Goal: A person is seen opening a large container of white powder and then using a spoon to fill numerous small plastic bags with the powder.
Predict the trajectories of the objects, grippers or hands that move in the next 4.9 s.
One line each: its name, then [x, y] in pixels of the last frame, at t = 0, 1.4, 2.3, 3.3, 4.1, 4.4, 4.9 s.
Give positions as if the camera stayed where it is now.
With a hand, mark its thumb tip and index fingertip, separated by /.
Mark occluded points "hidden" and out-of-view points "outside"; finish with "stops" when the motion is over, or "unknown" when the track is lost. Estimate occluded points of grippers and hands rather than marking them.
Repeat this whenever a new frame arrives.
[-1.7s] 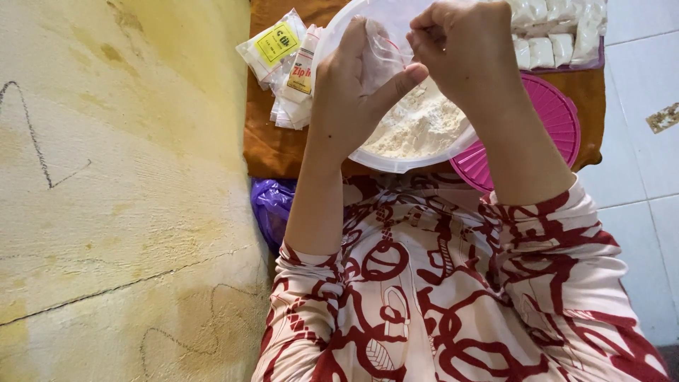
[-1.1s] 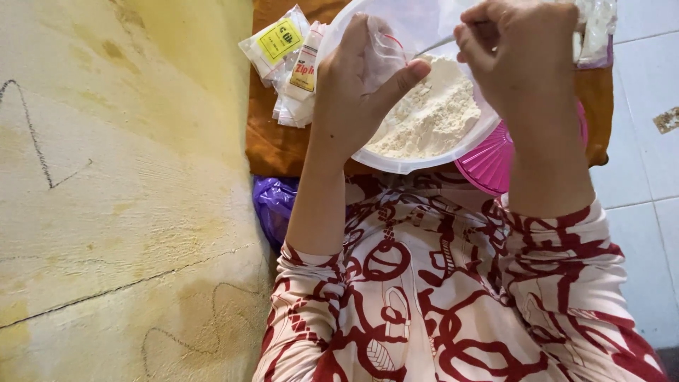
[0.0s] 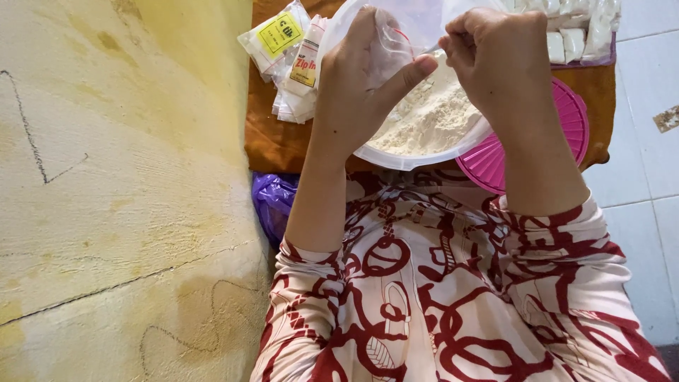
long metal spoon: [435, 48] outside [485, 42] [414, 38] [410, 41] [413, 39] [427, 23]
small clear zip bag: [389, 48] [406, 54] [384, 42] [380, 42] stops
left hand: [437, 69]/[400, 42] [451, 76]/[406, 48] [429, 52]/[397, 27] [431, 54]/[393, 35] [429, 54]/[389, 38] [428, 55]/[390, 37] [425, 51]/[390, 28]
right hand: [445, 40]/[449, 25] outside [520, 30]/[518, 8] [421, 30]/[427, 26] [417, 34]/[423, 25] [419, 27]/[424, 23] [447, 8]/outside

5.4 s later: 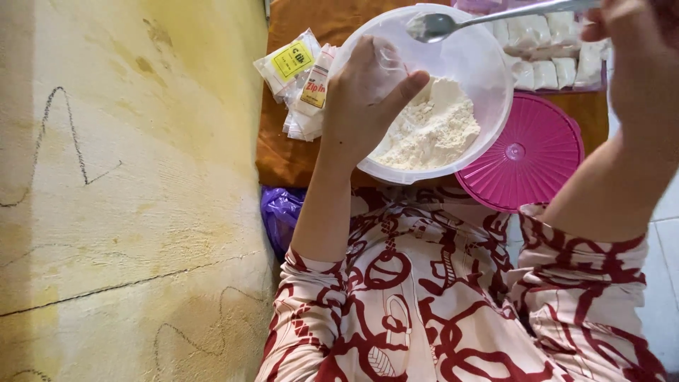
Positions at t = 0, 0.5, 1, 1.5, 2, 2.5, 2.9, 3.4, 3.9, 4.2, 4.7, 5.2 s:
long metal spoon: [509, 13] [523, 44] [470, 81] [466, 77] [492, 73] [536, 19] [458, 22] [433, 42] [432, 40] [434, 36] [434, 39] [430, 51]
small clear zip bag: [387, 68] [401, 79] [399, 80] [394, 81] [395, 78] [390, 73] stops
left hand: [427, 80]/[395, 63] [436, 96]/[396, 67] [436, 95]/[396, 69] [434, 94]/[394, 82] [432, 92]/[404, 72] [424, 78]/[398, 63] [427, 82]/[397, 55] [433, 86]/[396, 64] [433, 81]/[396, 61] [431, 83]/[394, 62] stops
right hand: outside [638, 29]/[639, 11] [504, 80]/[523, 90] [507, 68]/[521, 58] [560, 81]/[581, 86] [665, 49]/[655, 23] outside [453, 25]/[452, 9] [454, 15]/[461, 15] [454, 17]/[458, 8] [456, 25]/[459, 6] [450, 32]/[449, 16]

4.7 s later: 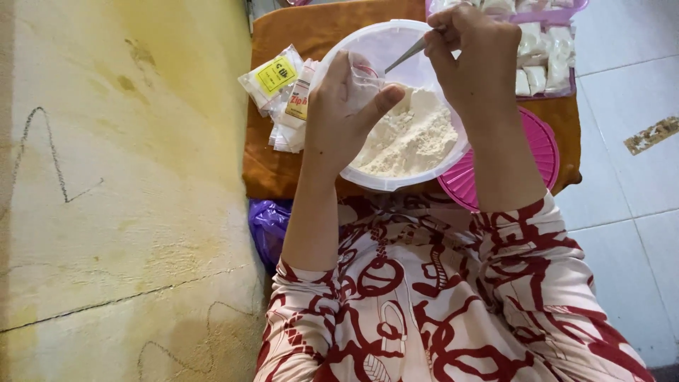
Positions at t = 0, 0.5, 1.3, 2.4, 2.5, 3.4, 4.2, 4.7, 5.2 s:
long metal spoon: [410, 52] [407, 63] [406, 77] [400, 81] [401, 78] [493, 28] [447, 84] [422, 72] hidden
small clear zip bag: [363, 83] [364, 84] [365, 85] [368, 85] [368, 84] [379, 98] [374, 95] [365, 86] [367, 85]
left hand: [405, 96]/[372, 76] [405, 97]/[372, 77] [401, 96]/[374, 83] [408, 97]/[376, 87] [409, 98]/[377, 84] [416, 116]/[371, 73] [413, 107]/[381, 90] [405, 94]/[373, 76] [406, 95]/[374, 75]
right hand: [429, 39]/[430, 22] [425, 45]/[423, 31] [416, 64]/[409, 55] [411, 75]/[409, 59] [413, 71]/[410, 56] outside/[572, 10] [494, 82]/[503, 92] [444, 53]/[439, 37] [412, 84]/[408, 75]

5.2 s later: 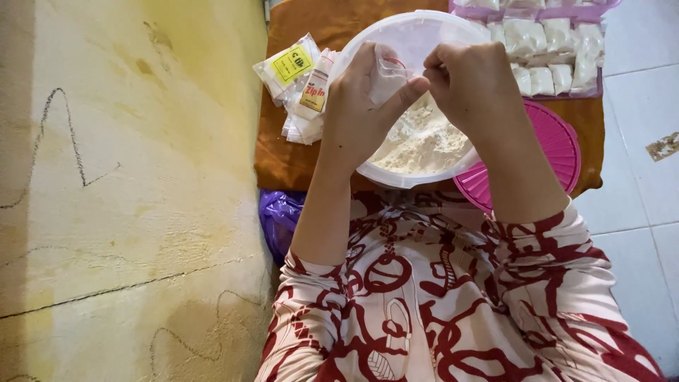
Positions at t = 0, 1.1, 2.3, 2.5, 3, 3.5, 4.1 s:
long metal spoon: hidden [428, 73] [420, 72] [426, 68] [522, 18] [503, 57] [518, 43]
small clear zip bag: [388, 75] [391, 75] [389, 75] [389, 75] [393, 83] [401, 91] [385, 78]
left hand: [430, 87]/[396, 65] [433, 89]/[401, 66] [430, 88]/[400, 68] [432, 89]/[400, 68] [434, 96]/[395, 80] [439, 107]/[394, 63] [429, 92]/[391, 72]
right hand: [433, 78]/[430, 68] [437, 72]/[435, 55] [431, 72]/[431, 52] [435, 60]/[436, 46] outside [582, 34]/[600, 24] [595, 35]/[600, 22]

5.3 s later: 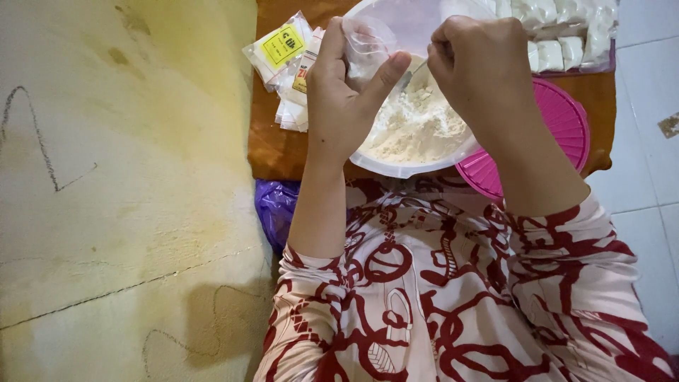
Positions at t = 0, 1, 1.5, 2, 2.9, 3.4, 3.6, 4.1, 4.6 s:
long metal spoon: [417, 68] [417, 62] [416, 61] [417, 56] [411, 63] [435, 38] [490, 3] outside [499, 44]
small clear zip bag: [366, 50] [367, 50] [366, 49] [365, 49] [366, 50] [365, 49] [377, 53] [403, 72] [403, 72]
left hand: [407, 60]/[374, 47] [407, 60]/[378, 45] [407, 59]/[377, 44] [408, 57]/[376, 46] [405, 60]/[376, 48] [403, 59]/[375, 44] [414, 64]/[384, 49] [436, 89]/[395, 50] [439, 85]/[392, 47]
right hand: [435, 45]/[437, 46] [431, 52]/[432, 45] [431, 51]/[429, 44] [430, 49]/[427, 39] [432, 52]/[429, 44] [466, 29]/[462, 16] outside outside [563, 9]/[575, 10]

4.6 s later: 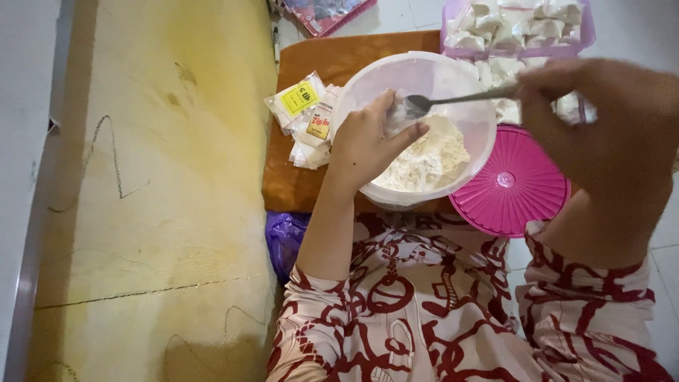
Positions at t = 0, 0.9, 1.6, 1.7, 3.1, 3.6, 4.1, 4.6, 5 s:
long metal spoon: [477, 97] [479, 88] [416, 107] [416, 107] hidden [450, 75] [506, 67] [460, 110] [492, 85]
small clear zip bag: [401, 116] [387, 106] [385, 106] [385, 107] [385, 108] [385, 107] [396, 119] [395, 121] [391, 116]
left hand: [431, 127]/[392, 96] [421, 116]/[390, 98] [418, 118]/[391, 97] [418, 117]/[390, 100] [419, 118]/[389, 96] [420, 116]/[392, 103] [425, 132]/[397, 108] [426, 132]/[399, 107] [426, 126]/[394, 114]
right hand: [524, 74]/[532, 75] [509, 74]/[512, 50] [427, 91]/[427, 90] [426, 93]/[428, 90] [418, 95]/[417, 91] [500, 55]/[496, 46] [604, 39]/[580, 49] [503, 99]/[513, 102] [572, 95]/[561, 91]

